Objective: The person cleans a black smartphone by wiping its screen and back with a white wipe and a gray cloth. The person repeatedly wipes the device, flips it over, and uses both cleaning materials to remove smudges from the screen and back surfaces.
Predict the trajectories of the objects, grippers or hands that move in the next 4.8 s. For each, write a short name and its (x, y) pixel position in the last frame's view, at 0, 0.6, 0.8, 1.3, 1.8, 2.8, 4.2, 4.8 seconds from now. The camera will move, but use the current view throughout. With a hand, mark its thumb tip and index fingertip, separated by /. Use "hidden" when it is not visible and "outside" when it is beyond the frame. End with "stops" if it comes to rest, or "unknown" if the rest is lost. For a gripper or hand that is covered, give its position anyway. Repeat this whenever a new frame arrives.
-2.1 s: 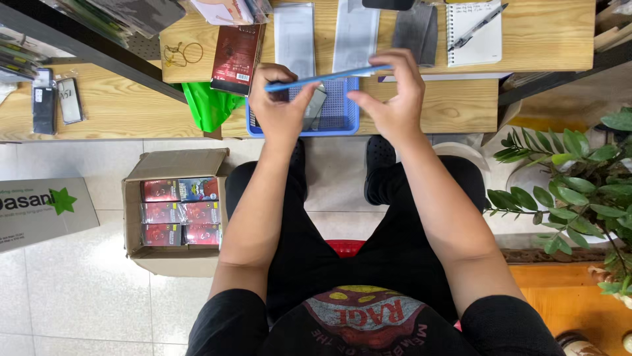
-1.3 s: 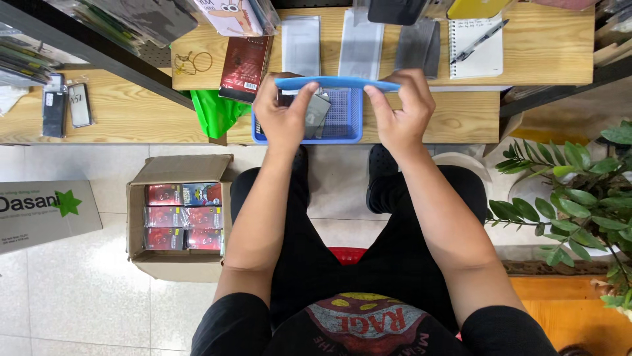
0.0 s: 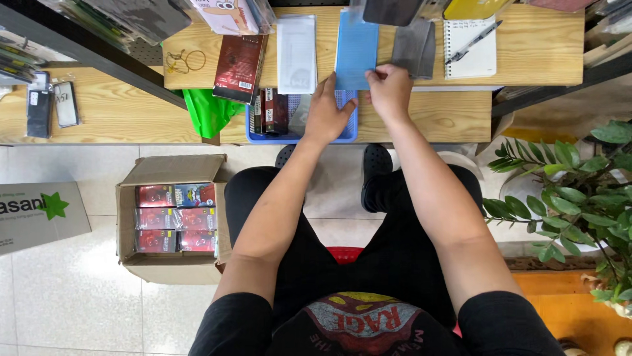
white paper sleeve: (296, 55) (296, 55) (296, 55) (296, 55) (295, 55) (313, 103) (362, 144) (375, 155)
black glass screen protector: hidden hidden hidden hidden hidden hidden (379, 98) (396, 106)
left hand: (354, 100)/(332, 73) (362, 108)/(344, 78) (365, 109)/(347, 76) (312, 83)/(290, 68) (298, 79)/(278, 68) (285, 75)/(335, 72) (350, 112)/(388, 126) (365, 136)/(397, 139)
right hand: (367, 72)/(371, 70) (363, 78)/(372, 70) (362, 78)/(373, 69) (356, 87)/(365, 78) (348, 97)/(352, 92) (321, 134)/(322, 127) (391, 94)/(390, 98) (422, 71)/(381, 73)

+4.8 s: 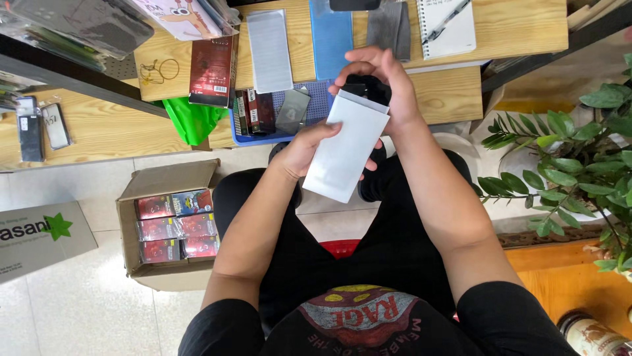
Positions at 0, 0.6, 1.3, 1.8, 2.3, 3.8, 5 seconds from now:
white paper sleeve: (346, 145) (345, 148) (336, 126) (304, 108) (294, 104) (307, 105) (308, 108)
black glass screen protector: (365, 92) (415, 67) (340, 118) (307, 102) (296, 97) (311, 100) (310, 104)
left hand: (338, 126)/(374, 126) (347, 135)/(378, 135) (316, 96)/(362, 102) (277, 88)/(327, 79) (261, 79)/(320, 80) (284, 85)/(324, 83) (286, 88)/(318, 87)
right hand: (387, 53)/(347, 59) (482, 6)/(448, 2) (368, 43)/(360, 41) (360, 65)/(362, 41) (363, 87)/(371, 99) (330, 102)/(331, 41) (321, 121)/(314, 64)

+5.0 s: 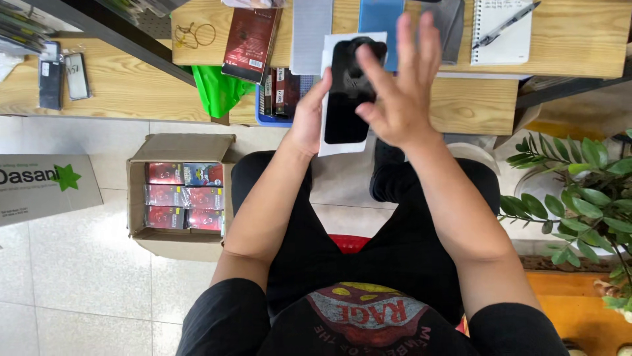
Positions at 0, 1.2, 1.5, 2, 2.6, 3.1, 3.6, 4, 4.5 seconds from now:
white paper sleeve: (349, 96) (349, 100) (349, 97) (351, 99) (345, 95) (326, 86) (295, 71) (290, 67) (299, 77)
black glass screen protector: (352, 91) (353, 98) (353, 94) (352, 96) (350, 90) (332, 79) (296, 63) (290, 62) (303, 68)
left hand: (330, 71)/(363, 75) (332, 68)/(366, 80) (329, 65)/(360, 69) (333, 72)/(371, 81) (321, 67)/(375, 80) (305, 56)/(339, 55) (263, 44)/(312, 38) (259, 45)/(300, 21) (271, 50)/(306, 32)
right hand: (361, 111)/(367, 49) (372, 109)/(359, 55) (346, 135)/(329, 78) (378, 96)/(382, 34) (381, 92)/(399, 31) (357, 110)/(356, 49) (341, 145)/(326, 90) (340, 150)/(323, 105) (325, 159)/(305, 120)

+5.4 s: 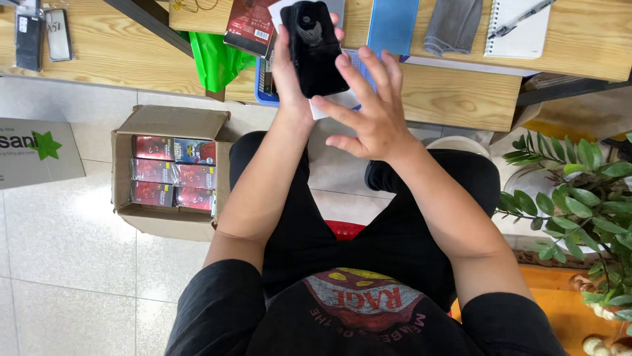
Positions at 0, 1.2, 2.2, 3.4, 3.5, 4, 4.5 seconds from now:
white paper sleeve: (312, 56) (357, 79) (361, 79) (305, 45) (305, 44) (315, 50) (342, 65)
black glass screen protector: (315, 48) (371, 71) (384, 78) (314, 25) (315, 24) (327, 32) (349, 54)
left hand: (282, 27)/(332, 18) (353, 69)/(384, 28) (378, 82)/(385, 35) (290, 20)/(316, 11) (290, 20)/(321, 10) (301, 27)/outside (319, 43)/(355, 40)
right hand: (329, 146)/(314, 99) (390, 120)/(355, 72) (428, 71)/(423, 8) (366, 115)/(349, 67) (368, 115)/(349, 72) (390, 95)/(372, 72) (363, 115)/(364, 70)

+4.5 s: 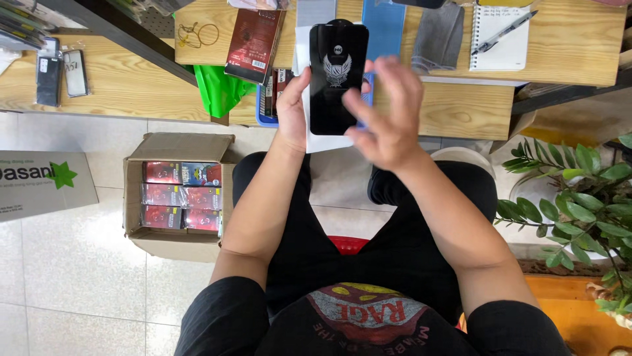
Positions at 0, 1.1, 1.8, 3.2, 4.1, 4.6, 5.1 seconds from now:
white paper sleeve: (331, 88) (348, 98) (349, 104) (321, 89) (348, 99) (354, 105) (349, 101)
black glass screen protector: (337, 78) (360, 94) (362, 98) (328, 78) (349, 95) (361, 102) (355, 98)
left hand: (309, 70)/(341, 66) (337, 73)/(362, 68) (346, 77)/(370, 68) (297, 58)/(349, 54) (327, 70)/(367, 84) (349, 79)/(369, 70) (334, 73)/(369, 73)
right hand: (351, 133)/(349, 93) (345, 132)/(336, 75) (348, 126)/(346, 68) (320, 164)/(303, 117) (377, 115)/(370, 62) (358, 123)/(352, 63) (381, 107)/(387, 42)

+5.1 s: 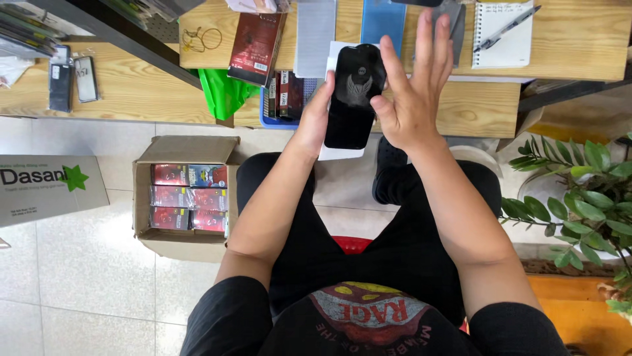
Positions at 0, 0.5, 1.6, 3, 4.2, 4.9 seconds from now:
white paper sleeve: (348, 101) (339, 92) (309, 82) (338, 96) (324, 78) (317, 71)
black glass screen protector: (354, 97) (341, 86) (311, 75) (339, 96) (357, 73) (402, 55)
left hand: (333, 73)/(367, 72) (316, 61)/(358, 69) (276, 48)/(328, 41) (305, 65)/(366, 65) (327, 62)/(327, 46) (309, 58)/(319, 50)
right hand: (379, 105)/(384, 41) (367, 113)/(366, 54) (329, 161)/(311, 115) (406, 76)/(400, 27) (358, 95)/(370, 41) (440, 51)/(386, 39)

